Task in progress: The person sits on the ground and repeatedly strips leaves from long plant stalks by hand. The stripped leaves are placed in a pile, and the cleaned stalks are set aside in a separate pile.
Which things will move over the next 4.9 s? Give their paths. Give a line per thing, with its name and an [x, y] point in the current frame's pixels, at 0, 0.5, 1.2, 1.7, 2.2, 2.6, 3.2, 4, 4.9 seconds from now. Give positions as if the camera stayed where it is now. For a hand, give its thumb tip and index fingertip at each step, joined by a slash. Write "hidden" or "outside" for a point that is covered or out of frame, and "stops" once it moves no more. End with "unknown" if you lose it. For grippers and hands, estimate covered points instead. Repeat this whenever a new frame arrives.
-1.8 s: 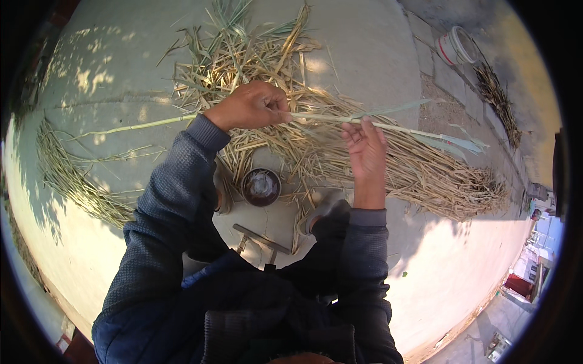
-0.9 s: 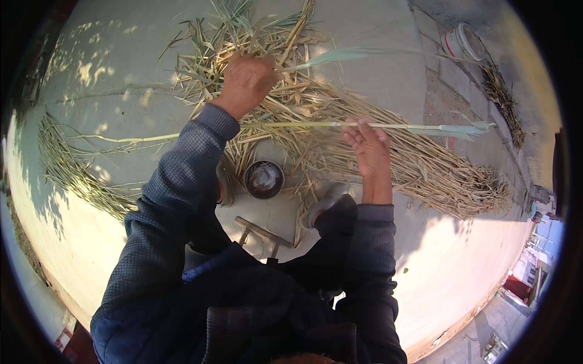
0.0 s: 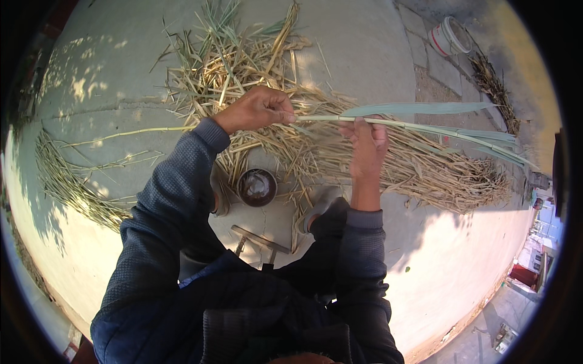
long green plant stalk: [251, 121] [233, 110] [176, 112] [176, 112] [176, 112] [188, 111] [166, 117] [87, 190] hidden
leafy green stalk tip: [455, 136] [444, 145] [346, 70] [313, 65] [311, 44] [324, 52] stops
left hand: [290, 117]/[287, 116] [302, 120]/[299, 117] [294, 100]/[288, 111] [295, 126]/[286, 124] [231, 102]/[222, 101] [219, 115]/[223, 109] [216, 118]/[217, 114] [116, 187]/[114, 186] [263, 158]/[265, 139]
right hand: [361, 118]/[360, 112] [357, 120]/[354, 114] [312, 116]/[310, 115] [299, 113]/[298, 116] [339, 81]/[346, 84] [327, 139]/[338, 123] [318, 153]/[324, 130] [320, 155]/[325, 138] [320, 160]/[324, 159]

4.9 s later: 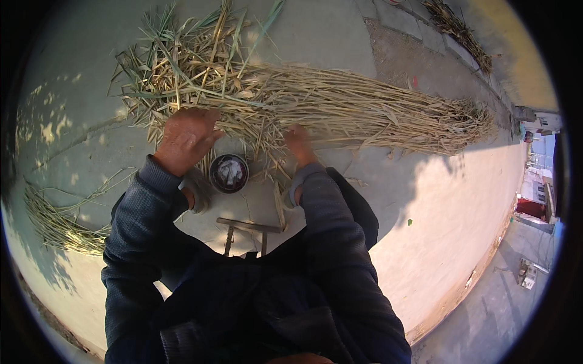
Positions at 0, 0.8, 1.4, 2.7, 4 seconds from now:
long dry yellow stalk: hidden hidden hidden [314, 64] [244, 84]
left hand: [212, 137]/[209, 118] [217, 171]/[217, 153] [220, 174]/[220, 156] [241, 108]/[242, 84] [228, 95]/[220, 87]
right hand: [284, 131]/[288, 129] [317, 104]/[324, 107] [321, 113]/[327, 114] [323, 59]/[318, 67] [283, 67]/[282, 76]

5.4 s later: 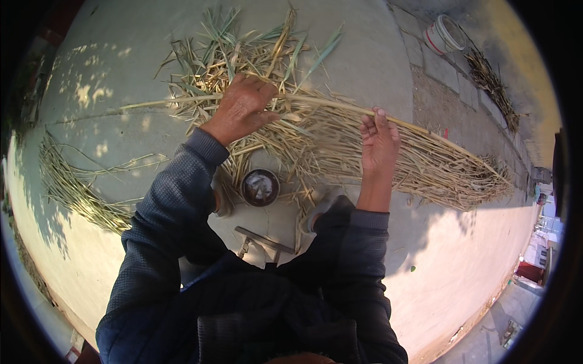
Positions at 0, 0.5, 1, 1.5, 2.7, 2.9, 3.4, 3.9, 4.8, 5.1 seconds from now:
long dry yellow stalk: [305, 99] [307, 106] [301, 104] [357, 118] [324, 108] [324, 107] [325, 106] [313, 105] [320, 100] [316, 103]
dry leaf sheath: hidden hidden hidden hidden [307, 107] [269, 44] hidden hidden hidden hidden
left hand: [273, 113]/[271, 97] [289, 105]/[283, 101] [282, 101]/[275, 97] [294, 114]/[290, 107] [295, 112]/[291, 104] [263, 65]/[258, 62] [266, 104]/[263, 96] [293, 112]/[293, 98] [271, 96]/[267, 87] [263, 105]/[259, 94]
right hand: [382, 112]/[376, 111] [354, 107]/[349, 112] [354, 109]/[350, 106] [331, 111]/[328, 107] [358, 107]/[353, 106] [360, 107]/[354, 109] [365, 108]/[361, 111] [348, 105]/[343, 108] [365, 107]/[359, 111] [358, 107]/[352, 110]

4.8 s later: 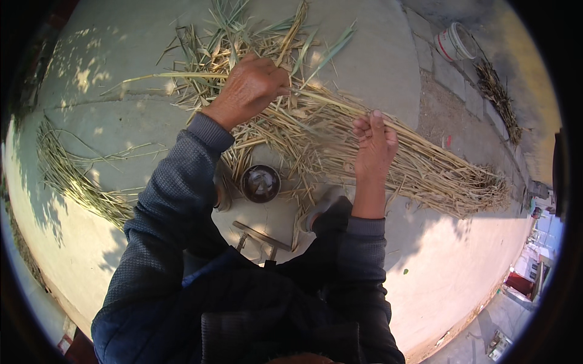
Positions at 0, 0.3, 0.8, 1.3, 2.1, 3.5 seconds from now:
long dry yellow stalk: [332, 102] [328, 105] [322, 111] [319, 118] [320, 115] [336, 117]
dry leaf sheath: hidden hidden [304, 109] [267, 61] hidden hidden
left hand: [282, 94]/[279, 84] [273, 104]/[270, 91] [304, 117]/[299, 112] [271, 67]/[263, 57] [266, 68]/[258, 66] [308, 74]/[305, 67]
right hand: [379, 114]/[372, 118] [372, 114]/[364, 115] [336, 106]/[332, 106] [341, 114]/[339, 112] [353, 112]/[352, 112] [362, 121]/[356, 119]

